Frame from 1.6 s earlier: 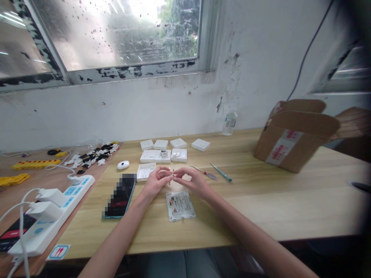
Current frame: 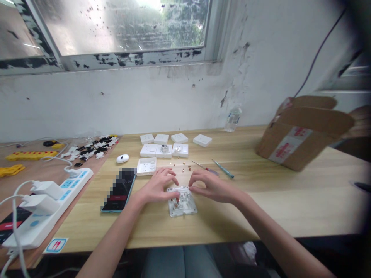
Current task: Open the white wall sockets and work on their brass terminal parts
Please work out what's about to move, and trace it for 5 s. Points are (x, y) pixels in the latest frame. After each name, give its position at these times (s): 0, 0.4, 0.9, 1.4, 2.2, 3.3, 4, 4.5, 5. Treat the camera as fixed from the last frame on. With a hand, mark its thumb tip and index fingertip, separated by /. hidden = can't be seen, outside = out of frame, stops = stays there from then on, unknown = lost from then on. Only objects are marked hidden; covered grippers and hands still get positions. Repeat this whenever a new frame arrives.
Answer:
small screwdriver with red and purple handle: (204, 168) (204, 168) (204, 168) (207, 169) (198, 157) (190, 162) (193, 161) (194, 163) (191, 175)
left hand: (178, 195)/(179, 187) (178, 198)/(180, 188) (178, 199)/(181, 187) (178, 200)/(180, 186) (175, 182)/(172, 174) (175, 174)/(175, 176) (173, 171)/(174, 172) (175, 174)/(176, 175) (180, 191)/(180, 183)
right hand: (191, 188)/(192, 190) (209, 179)/(207, 181) (217, 173)/(217, 170) (216, 171)/(216, 173) (201, 152)/(201, 153) (198, 157)/(197, 157) (205, 154)/(203, 154) (201, 157)/(202, 156) (196, 168)/(197, 166)

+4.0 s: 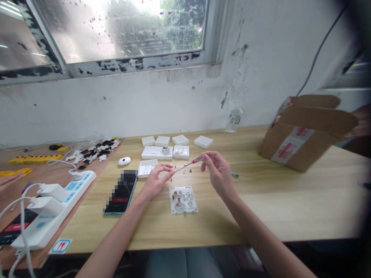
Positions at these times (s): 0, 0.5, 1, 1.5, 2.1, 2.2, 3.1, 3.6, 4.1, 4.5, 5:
small screwdriver with red and purple handle: (191, 163) (193, 165) (190, 177) (185, 182) (185, 182) (185, 182) (184, 183) (180, 180) (177, 183) (176, 186) (178, 187)
left hand: (173, 172)/(174, 174) (176, 176)/(176, 177) (180, 193)/(181, 185) (180, 206)/(179, 194) (180, 206)/(178, 194) (180, 206)/(178, 194) (179, 204)/(180, 192) (180, 198)/(179, 195) (180, 198)/(179, 195) (179, 199)/(179, 195) (180, 203)/(182, 191)
right hand: (205, 155)/(203, 156) (200, 159)/(202, 158) (196, 170)/(197, 168) (193, 175)/(195, 173) (192, 175)/(193, 173) (193, 175)/(194, 173) (192, 175)/(192, 173) (180, 176)/(180, 172) (175, 174)/(176, 176) (175, 176)/(170, 173) (175, 175)/(170, 172)

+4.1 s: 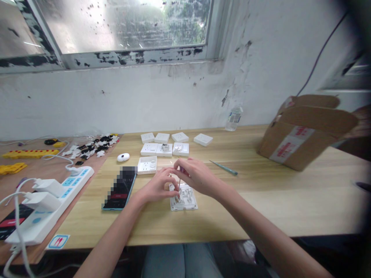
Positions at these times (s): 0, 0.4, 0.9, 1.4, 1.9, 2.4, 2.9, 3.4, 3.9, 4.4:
open white socket base with brass terminals: (184, 198) (184, 197) (184, 197) (184, 197) (184, 198) (184, 199) (182, 189) (183, 188) stops
left hand: (180, 194)/(179, 191) (179, 195)/(179, 192) (179, 200)/(181, 188) (180, 203)/(182, 186) (180, 202)/(182, 185) (180, 202)/(182, 183) (177, 191)/(178, 182) (179, 193)/(184, 174) (179, 192)/(181, 176) (180, 194)/(182, 178)
right hand: (176, 170)/(177, 172) (175, 173)/(171, 169) (176, 172)/(170, 169) (175, 173)/(168, 171) (174, 173)/(168, 170) (174, 174)/(168, 170) (176, 168)/(170, 166) (175, 167)/(169, 167) (177, 165)/(168, 161) (179, 166)/(171, 162)

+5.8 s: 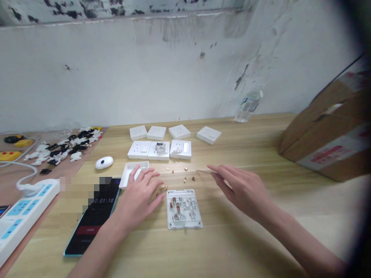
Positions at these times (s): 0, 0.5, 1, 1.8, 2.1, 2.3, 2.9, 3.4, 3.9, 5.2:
small screwdriver with red and purple handle: (208, 172) (199, 172) stops
brass contact strip: (164, 188) (167, 186) (170, 187) (184, 205) stops
small brass terminal block: (193, 178) (193, 178) (193, 178) (193, 178) (193, 178) (193, 178) (193, 179) (192, 180) (192, 180) (186, 202)
left hand: (163, 192)/(164, 186) (163, 187)/(166, 188) (170, 189)/(165, 188) (182, 215)/(183, 198) (182, 216)/(183, 198) (182, 216)/(183, 198) (183, 216)/(183, 200) (183, 215)/(183, 201) (182, 215)/(183, 203) (181, 217)/(185, 200)
right hand: (216, 175)/(209, 168) (198, 183)/(193, 182) (179, 192)/(177, 190) (196, 201)/(196, 204) (202, 197)/(199, 198) (206, 186)/(201, 186) (195, 177)/(195, 181) (200, 181)/(194, 181) (194, 178)/(194, 182) (190, 204)/(187, 201)

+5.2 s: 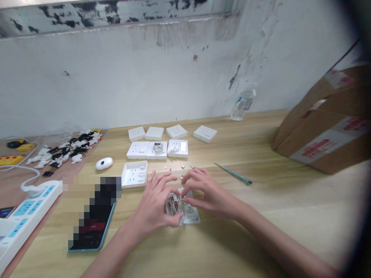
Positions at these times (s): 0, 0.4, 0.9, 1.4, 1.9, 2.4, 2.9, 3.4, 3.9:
small screwdriver with red and purple handle: (194, 169) (194, 169) (194, 169) (194, 169) (209, 167) (200, 165) (189, 170) (187, 180) (188, 180)
left hand: (178, 212)/(181, 196) (177, 210)/(180, 195) (176, 211)/(179, 197) (180, 214)/(180, 196) (180, 218)/(183, 205) (181, 217)/(184, 205) (170, 194)/(172, 188) (164, 185)/(165, 183) (163, 186)/(168, 184)
right hand: (186, 199)/(183, 197) (185, 201)/(183, 199) (189, 194)/(186, 196) (206, 175)/(206, 172) (213, 170)/(207, 162) (205, 164)/(200, 164) (194, 171)/(189, 169) (195, 179)/(186, 178) (195, 179)/(189, 180)

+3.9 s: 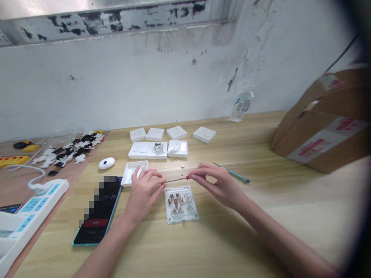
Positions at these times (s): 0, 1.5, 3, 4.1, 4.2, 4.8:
small screwdriver with red and purple handle: (187, 178) (196, 181) (186, 188) (182, 193) (182, 193) hidden
left hand: (164, 184)/(168, 182) (181, 209)/(180, 192) (184, 199)/(185, 198) (182, 203)/(182, 193) (181, 206)/(181, 195) (179, 208)/(180, 195)
right hand: (194, 177)/(188, 178) (203, 180)/(199, 165) (185, 188)/(175, 179) (181, 180)/(168, 170) (180, 180)/(168, 170) (180, 181)/(167, 174)

